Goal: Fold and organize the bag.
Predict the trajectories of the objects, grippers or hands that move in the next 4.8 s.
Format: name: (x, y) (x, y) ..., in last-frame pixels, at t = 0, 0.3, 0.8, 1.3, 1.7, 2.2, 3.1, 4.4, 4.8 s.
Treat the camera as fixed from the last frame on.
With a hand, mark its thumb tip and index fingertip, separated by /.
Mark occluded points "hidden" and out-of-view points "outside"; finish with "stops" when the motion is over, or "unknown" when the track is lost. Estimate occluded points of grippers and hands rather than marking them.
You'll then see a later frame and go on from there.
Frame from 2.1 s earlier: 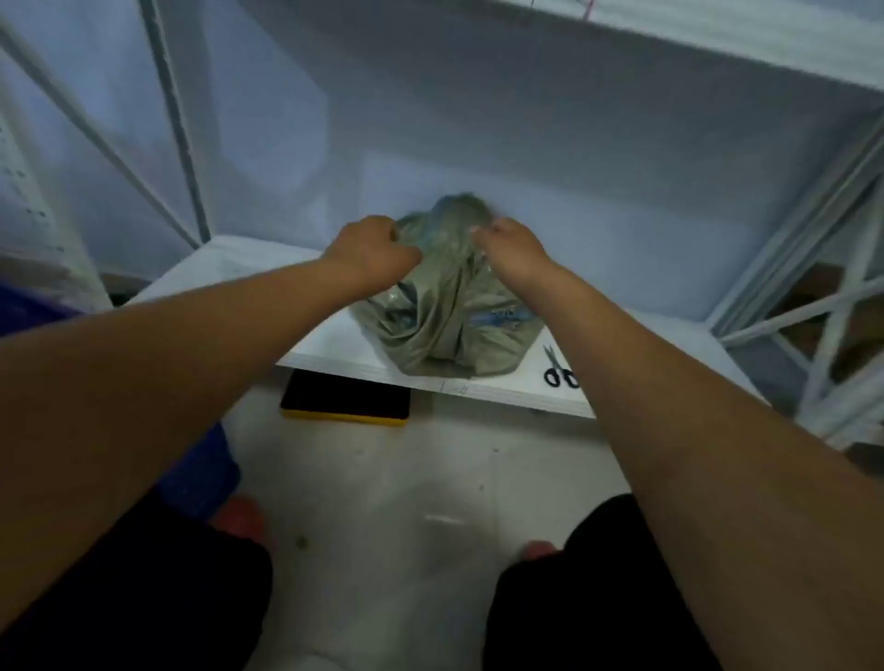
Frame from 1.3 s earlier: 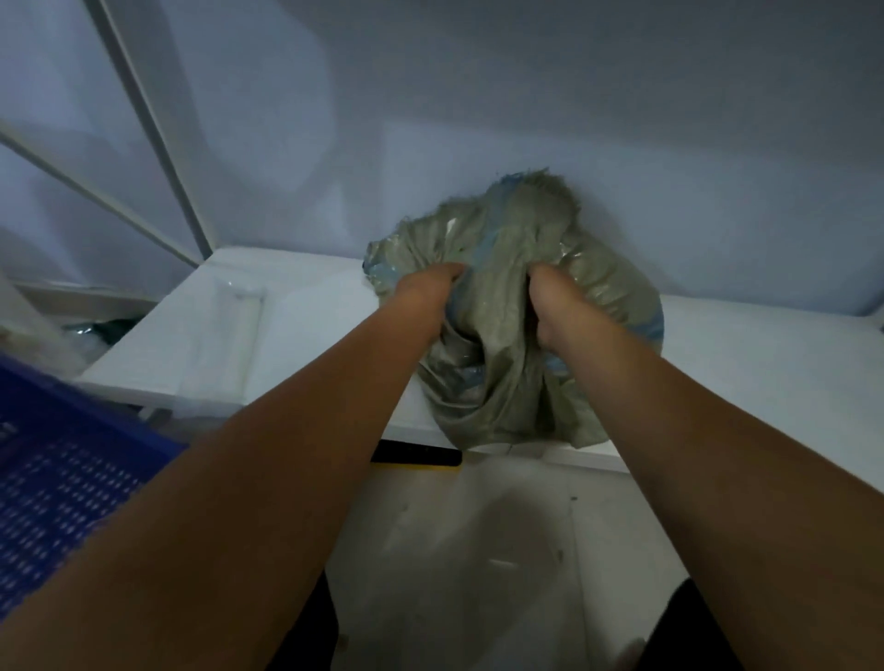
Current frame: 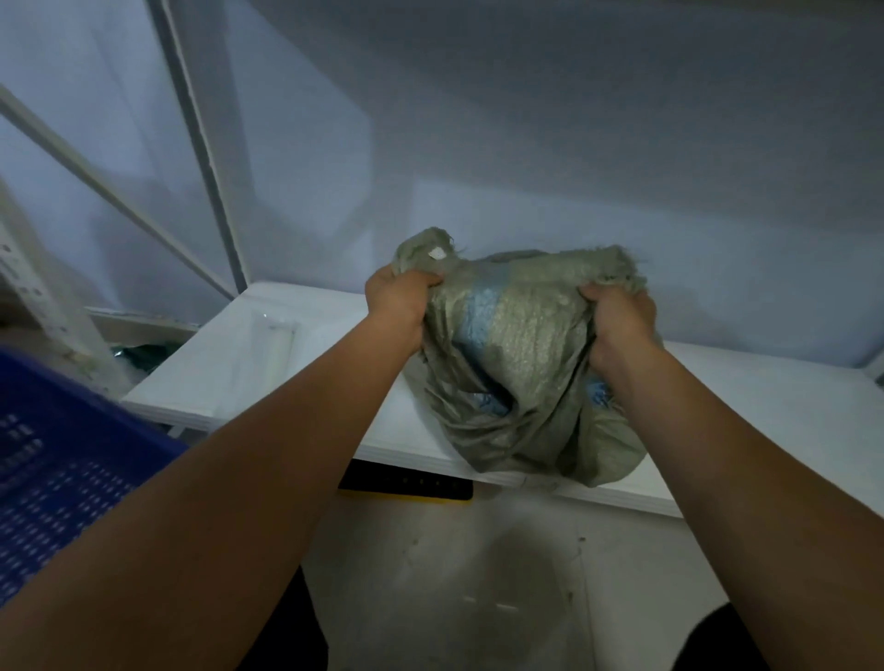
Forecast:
green woven sack: (518, 360) (521, 344) (524, 375) (527, 374) (517, 357) (521, 372) (526, 368) (514, 333) (513, 339)
left hand: (446, 282)/(431, 272) (425, 257)/(414, 262) (424, 330)/(417, 331) (395, 296)/(381, 312) (400, 275)/(392, 268) (400, 306)/(380, 314) (465, 248)/(471, 260) (463, 249)/(469, 236) (450, 270)/(452, 260)
right hand: (574, 295)/(590, 284) (590, 288)/(596, 270) (599, 334)/(598, 347) (627, 335)/(632, 352) (602, 320)/(609, 322) (604, 347)/(623, 353) (478, 285)/(471, 286) (551, 261)/(535, 260) (546, 273)/(555, 275)

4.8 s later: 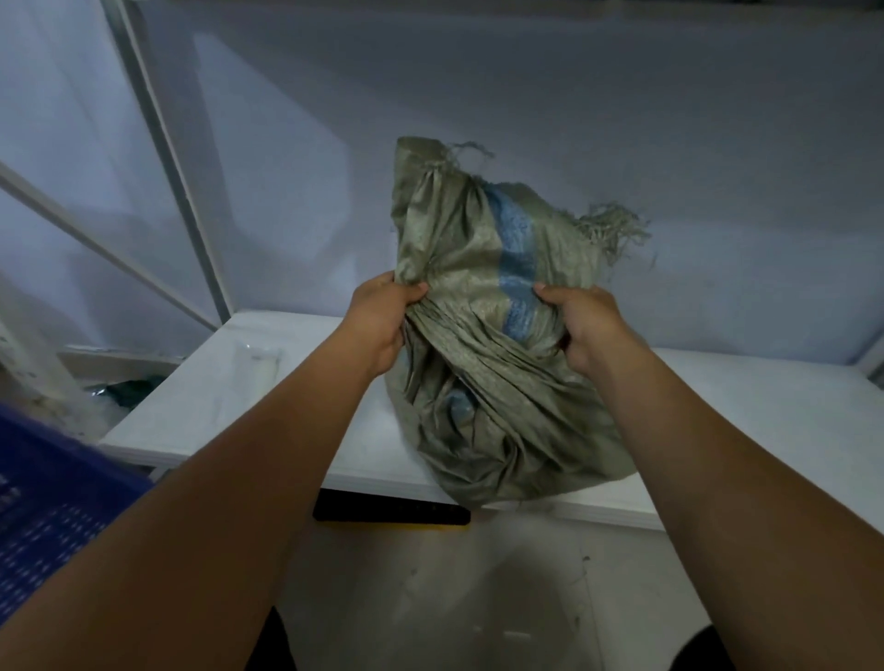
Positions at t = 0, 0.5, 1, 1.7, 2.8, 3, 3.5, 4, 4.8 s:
green woven sack: (497, 360) (502, 382) (515, 367) (508, 389) (497, 400) (512, 420) (512, 344) (504, 339) (508, 423)
left hand: (428, 292)/(431, 282) (444, 228)/(480, 253) (488, 238)/(450, 264) (521, 294)/(519, 301) (480, 306)/(486, 315) (456, 307)/(450, 323) (374, 298)/(374, 289) (341, 315)/(283, 298) (468, 418)/(478, 370)
right hand: (527, 290)/(537, 291) (444, 262)/(445, 268) (549, 263)/(525, 254) (488, 291)/(467, 276) (441, 364)/(436, 334) (440, 388)/(435, 360) (462, 394)/(453, 377) (483, 398)/(464, 385) (493, 373)/(471, 360)

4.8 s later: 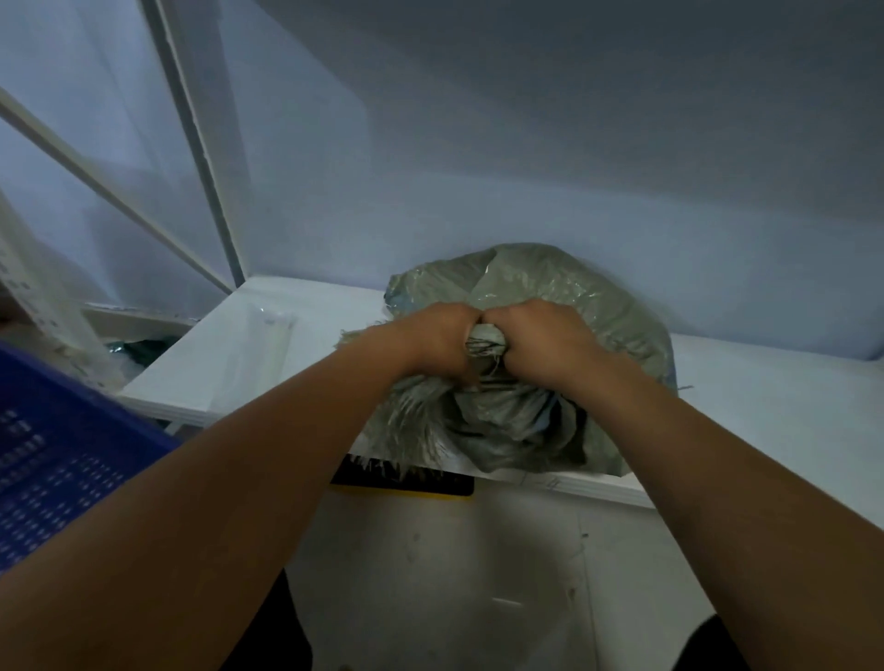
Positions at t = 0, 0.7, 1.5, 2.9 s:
green woven sack: (518, 394) (525, 372) (512, 381) (483, 392)
left hand: (477, 387)/(490, 341) (410, 320)/(408, 320) (489, 366)/(494, 294) (463, 474)/(478, 443)
right hand: (505, 344)/(484, 330) (516, 328)/(503, 309) (500, 338)/(477, 301) (460, 363)/(454, 373)

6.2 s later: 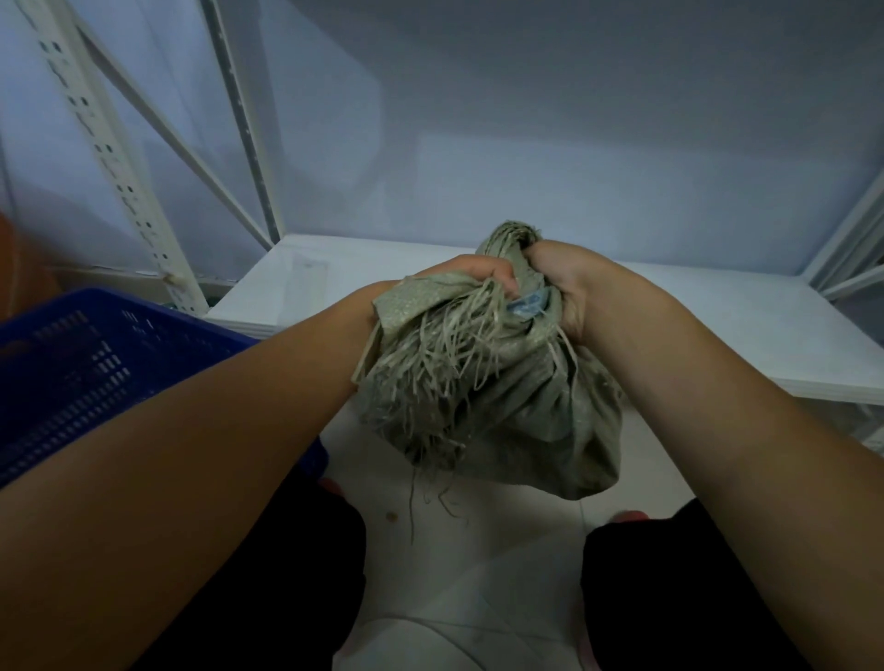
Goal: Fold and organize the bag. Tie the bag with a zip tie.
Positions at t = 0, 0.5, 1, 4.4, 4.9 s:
green woven sack: hidden hidden (473, 460) (483, 417) (488, 399)

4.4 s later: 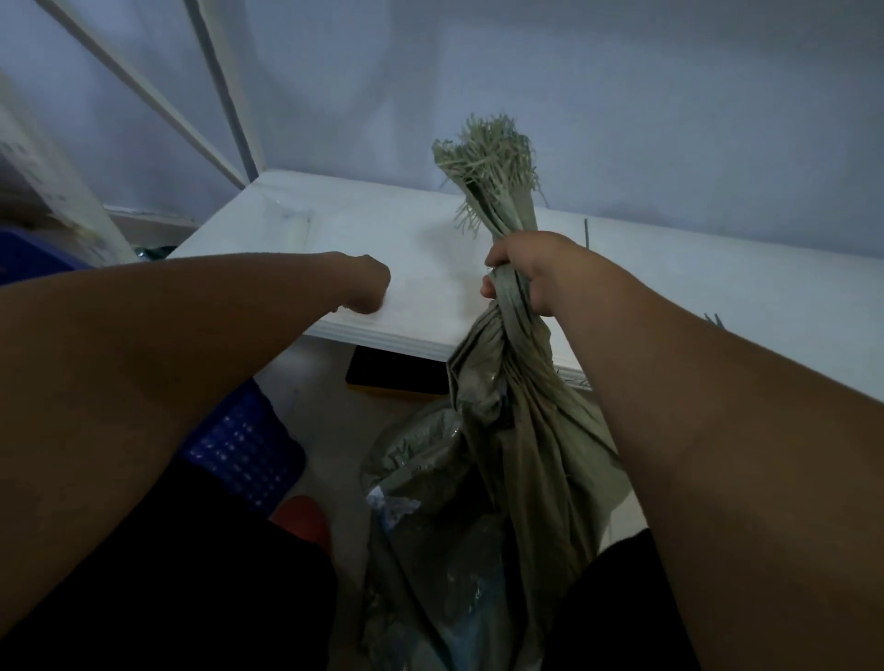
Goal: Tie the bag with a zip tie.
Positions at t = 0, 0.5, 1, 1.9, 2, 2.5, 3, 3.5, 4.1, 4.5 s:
green woven sack: (497, 470) (507, 469) (523, 495) (505, 502) (499, 506) (499, 499) (493, 498) (491, 502) (497, 504) (486, 495)
white zip tie: hidden (508, 277) (548, 241) (514, 165) (509, 154) (525, 150) (538, 167) (524, 151) (553, 225) hidden
left hand: (362, 296)/(359, 304) (467, 272)/(470, 287) (515, 244)/(516, 266) (580, 213)/(559, 152) (561, 210)/(534, 149) (534, 153)/(547, 197) (506, 182)/(522, 172) (549, 154)/(567, 184) (587, 224)/(578, 186) (526, 180)/(555, 187)
right hand: (488, 268)/(497, 263) (541, 238)/(541, 237) (571, 237)/(568, 228) (529, 160)/(517, 147) (518, 158)/(504, 152) (550, 148)/(522, 148) (545, 149)/(526, 152) (547, 150)/(521, 150) (542, 169)/(529, 178) (552, 170)/(523, 176)

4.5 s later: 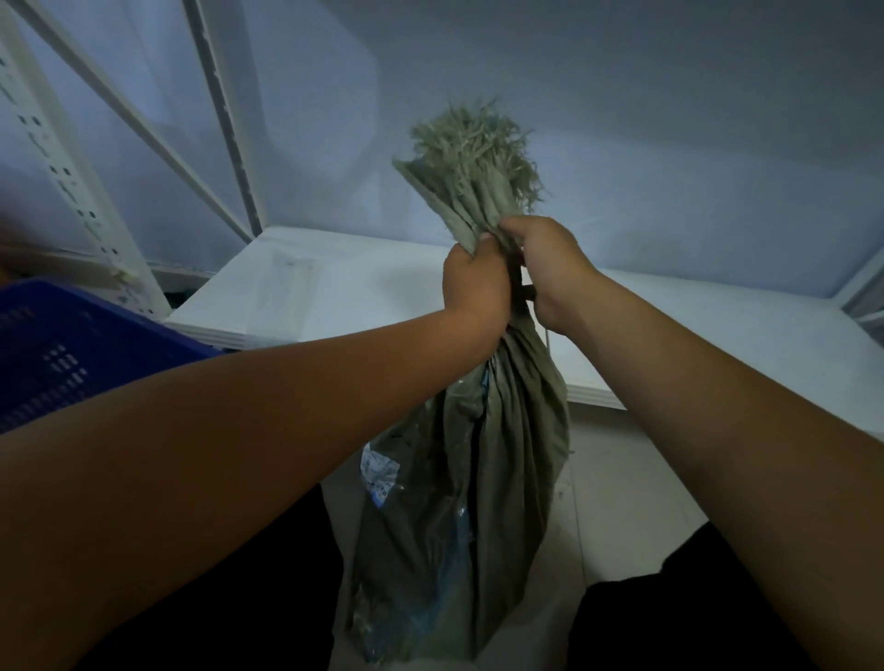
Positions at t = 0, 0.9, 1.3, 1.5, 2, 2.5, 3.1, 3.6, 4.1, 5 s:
white zip tie: hidden hidden (491, 218) (489, 218) (485, 219) (490, 227) (490, 233) (490, 233) (493, 233) (502, 259)
left hand: (487, 236)/(507, 240) (478, 247)/(482, 274) (501, 247)/(498, 275) (494, 232)/(490, 257) (470, 221)/(473, 247) (475, 227)/(479, 254) (483, 233)/(483, 258) (478, 231)/(480, 257) (481, 233)/(480, 260) (493, 269)/(493, 291)
right hand: (503, 230)/(485, 234) (480, 213)/(472, 213) (495, 219)/(486, 210) (500, 215)/(485, 214) (493, 216)/(483, 203) (502, 224)/(495, 229) (502, 232)/(491, 235) (500, 230)/(490, 237) (507, 232)/(500, 242) (511, 253)/(503, 233)

